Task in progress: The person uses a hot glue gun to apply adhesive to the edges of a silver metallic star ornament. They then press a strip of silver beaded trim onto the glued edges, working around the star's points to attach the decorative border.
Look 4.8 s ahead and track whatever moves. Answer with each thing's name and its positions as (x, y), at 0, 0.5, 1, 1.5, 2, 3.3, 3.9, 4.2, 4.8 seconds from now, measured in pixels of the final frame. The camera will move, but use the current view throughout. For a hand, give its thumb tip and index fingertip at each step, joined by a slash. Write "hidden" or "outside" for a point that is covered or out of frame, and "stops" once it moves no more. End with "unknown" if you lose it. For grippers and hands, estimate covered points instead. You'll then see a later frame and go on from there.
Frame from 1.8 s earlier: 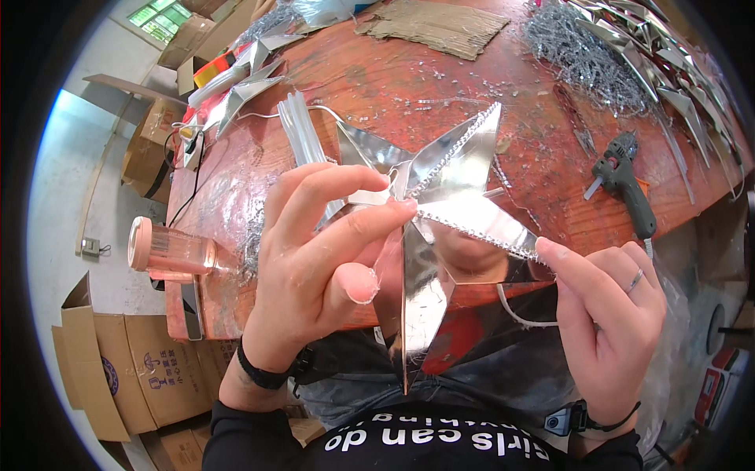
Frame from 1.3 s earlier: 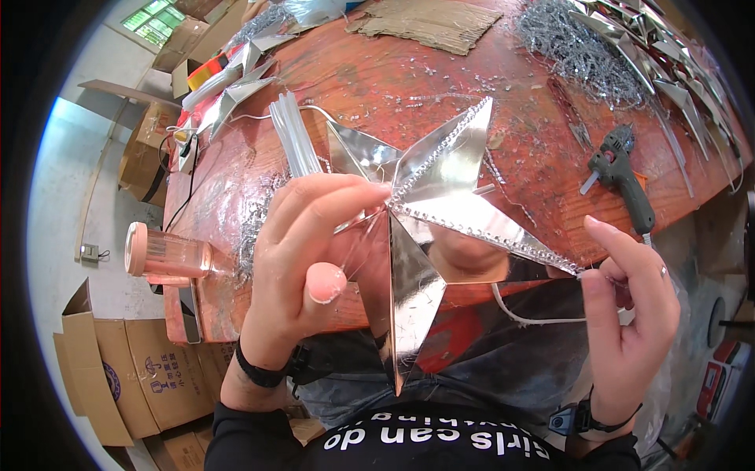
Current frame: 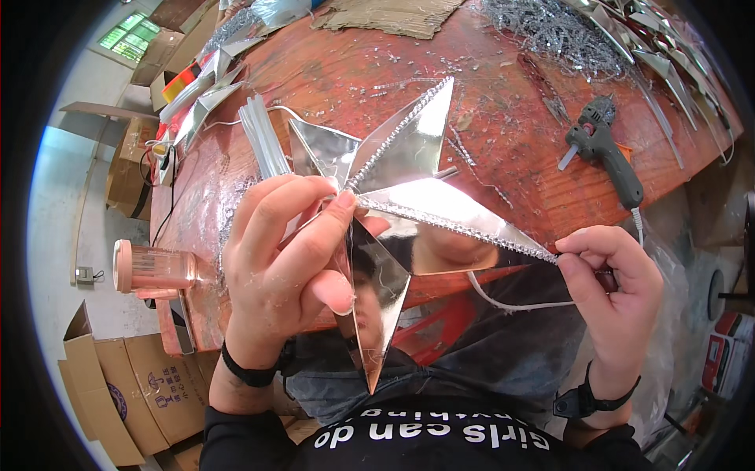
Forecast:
silver metallic star ornament: (357, 203) (357, 202) (356, 202) (363, 202) (356, 199) (354, 177) stops
dark green hot glue gun: (600, 144) (600, 144) (600, 144) (600, 144) (600, 144) (500, 237) (479, 265) (450, 295) (509, 348)
silver beaded trim strip: (458, 227) (456, 227) (450, 226) (450, 225) (445, 227) hidden (421, 133) stops
left hand: (370, 269)/(344, 200) (370, 247)/(344, 199) (361, 288)/(347, 200) (368, 296)/(349, 201) (356, 299)/(345, 200) (244, 166)/(231, 153) (228, 165)/(244, 151) (218, 172)/(226, 145) (240, 163)/(243, 133)
right hand: (566, 259)/(569, 246) (564, 252)/(559, 254) (505, 271)/(498, 225) (491, 267)/(475, 219) (557, 237)/(563, 177) outside/(564, 207) (497, 319)/(550, 239) (485, 338)/(534, 261) outside/(573, 299)

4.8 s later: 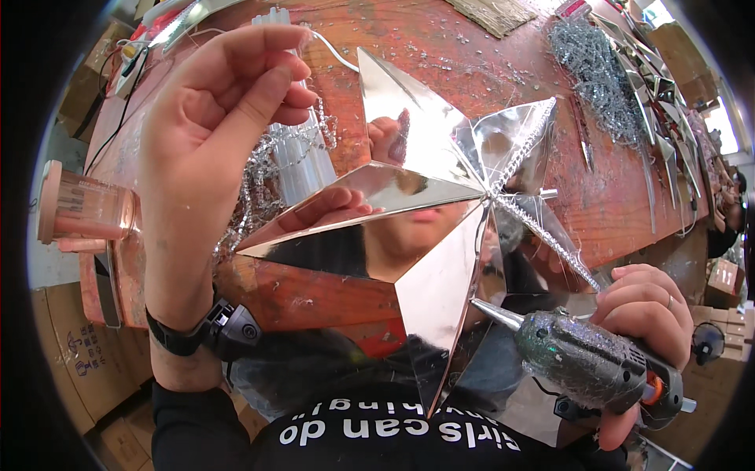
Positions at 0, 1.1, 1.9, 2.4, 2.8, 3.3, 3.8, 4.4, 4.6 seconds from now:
dark green hot glue gun: (590, 363) (542, 444) (609, 201) stops
silver beaded trim strip: hidden hidden hidden hidden hidden (215, 247) (306, 299) (519, 372) (530, 349)
left hand: (282, 71)/(299, 33) (315, 71)/(292, 57) (371, 264)/(373, 259) (207, 290)/(221, 296) (150, 297)/(162, 295) (173, 277)/(181, 284) (257, 350)/(238, 337) (327, 340)/(303, 327) (368, 362)/(374, 358)
right hand: (571, 464)/(613, 326) (566, 411)/(567, 399) (659, 239)/(673, 208) (367, 419)/(355, 409) (257, 286)/(237, 264) (256, 314)/(248, 311) (388, 407)/(381, 408) (581, 376)/(588, 366) (589, 361)/(605, 338)

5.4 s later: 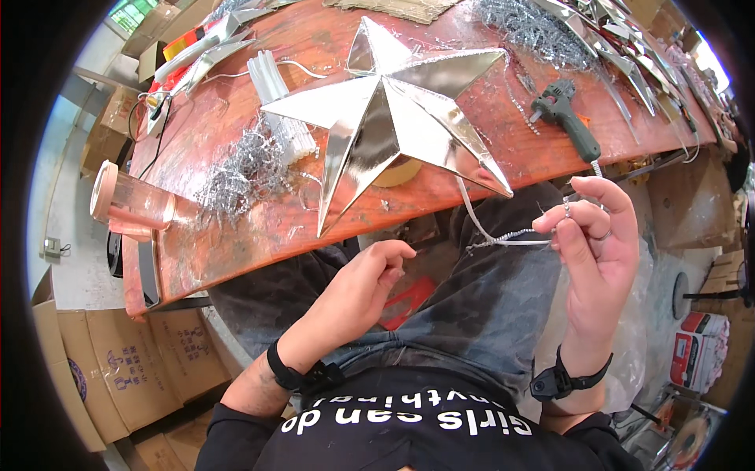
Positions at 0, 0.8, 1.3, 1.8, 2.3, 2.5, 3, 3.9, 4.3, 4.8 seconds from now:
silver metallic star ornament: (381, 80) (381, 80) (381, 80) (381, 80) (381, 80) (381, 80) (382, 81) (379, 105) stops
silver beaded trim strip: (514, 234) (510, 235) (499, 243) (469, 267) (444, 176) (447, 165) (442, 157) (451, 167) stops
left hand: (394, 274)/(406, 251) (421, 284)/(425, 245) (429, 296)/(449, 273) (439, 259)/(437, 254) (352, 86)/(344, 88) (364, 90)/(355, 88) (354, 100)/(360, 80) (377, 131)/(371, 97) stops
right hand: (564, 223)/(577, 181) (558, 227)/(570, 190) (536, 244)/(547, 201) (477, 268)/(496, 183) (523, 254)/(526, 204) (529, 242)/(532, 192) (553, 218)/(558, 179) (553, 205)/(562, 160) (558, 206)/(569, 160) (546, 205)/(556, 162)

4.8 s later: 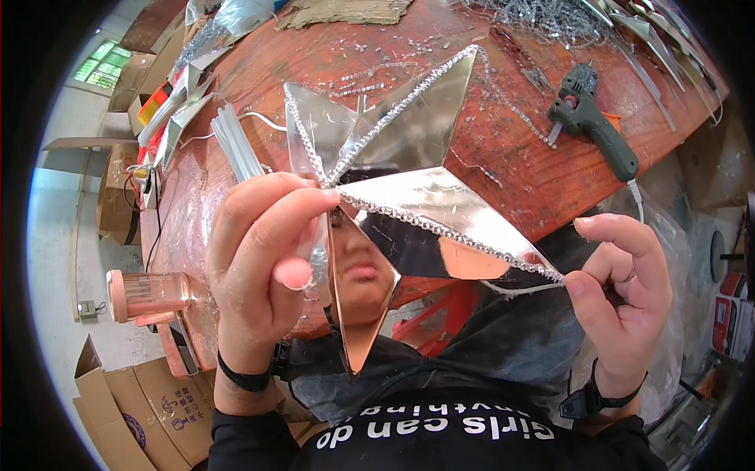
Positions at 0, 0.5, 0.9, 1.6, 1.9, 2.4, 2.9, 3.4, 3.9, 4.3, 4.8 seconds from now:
silver metallic star ornament: (336, 191) (336, 192) (336, 189) (336, 192) (337, 191) (339, 187) (343, 186) (348, 180) (343, 185) (333, 191) (335, 188)
silver beaded trim strip: (449, 232) (450, 233) (450, 232) (451, 232) (451, 231) (453, 228) (457, 227) (458, 213) stops
left hand: (324, 280)/(318, 192) (320, 280)/(318, 192) (320, 280)/(318, 192) (318, 277)/(317, 190) (316, 277)/(317, 190) (313, 275)/(321, 188) (303, 272)/(319, 189) (179, 160)/(218, 123) (202, 168)/(210, 149) (213, 168)/(219, 146) (233, 170)/(239, 151)
right hand: (571, 277)/(585, 221) (556, 288)/(582, 277) (569, 285)/(582, 277) (580, 261)/(582, 250) (547, 302)/(522, 261) (530, 314)/(523, 255) (653, 273)/(655, 167) (591, 145)/(609, 102) (580, 233)/(553, 261) (572, 250)/(558, 279) (582, 247)/(556, 270)

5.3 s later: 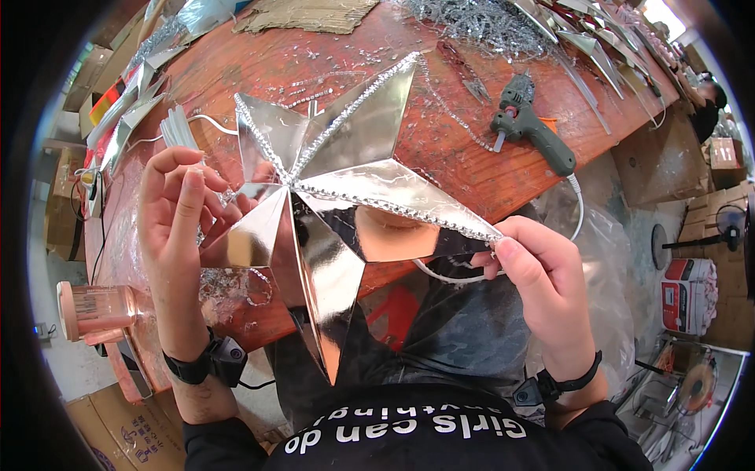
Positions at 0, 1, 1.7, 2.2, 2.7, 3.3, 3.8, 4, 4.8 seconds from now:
silver metallic star ornament: (289, 185) (299, 186) (307, 189) (325, 176) stops
dark green hot glue gun: (527, 121) (527, 121) (615, 83) (255, 194) (311, 224) (297, 240) (363, 296) (373, 309) (372, 357)
silver beaded trim strip: (399, 210) (414, 154) stops
left hand: (191, 168)/(200, 153) (220, 183)/(233, 181) (228, 205)/(242, 201) (185, 187)/(187, 151) (178, 193)/(171, 152) (180, 191)/(175, 150) (183, 192)/(180, 153) (183, 192)/(180, 152) (187, 188)/(192, 146)
right hand: (500, 244)/(484, 254) (570, 254)/(564, 239) (593, 107)/(594, 93) (652, 328)/(552, 179) (549, 440)/(518, 195) (543, 417)/(538, 211) (506, 443)/(522, 242) (498, 450)/(525, 253) (503, 354)/(530, 294)

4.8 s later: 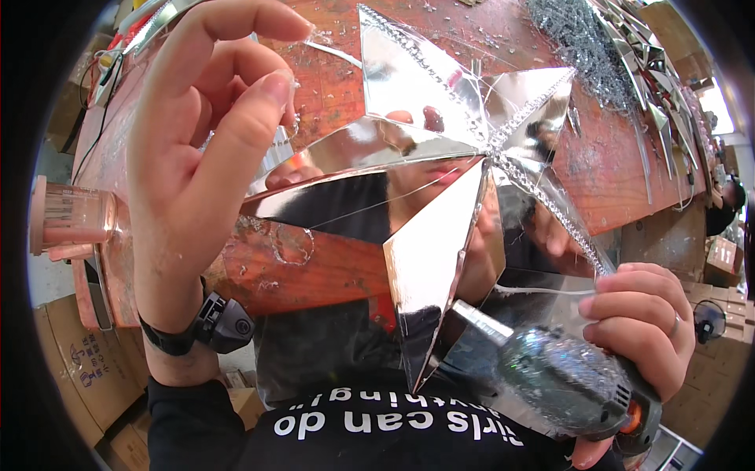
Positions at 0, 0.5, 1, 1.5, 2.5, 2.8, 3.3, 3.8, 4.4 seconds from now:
dark green hot glue gun: (570, 384) (544, 412) (518, 436) (660, 184) (616, 174) stops
silver beaded trim strip: hidden hidden hidden hidden (280, 280) (220, 339) (220, 464) (178, 456) (232, 354)
left hand: (269, 79)/(301, 28) (259, 85)/(290, 32) (275, 84)/(299, 35) (320, 180)/(363, 139) (298, 322)/(286, 325) (220, 388)/(194, 368) outside/(154, 448) outside/(116, 453) (251, 272)/(242, 238)
right hand: (579, 378)/(608, 331) (571, 381)/(583, 355) (559, 406)/(570, 382) (655, 203)/(649, 201) (421, 429)/(409, 416) (372, 404)/(371, 351) (422, 434)/(431, 435) (230, 467)/(214, 399) outside

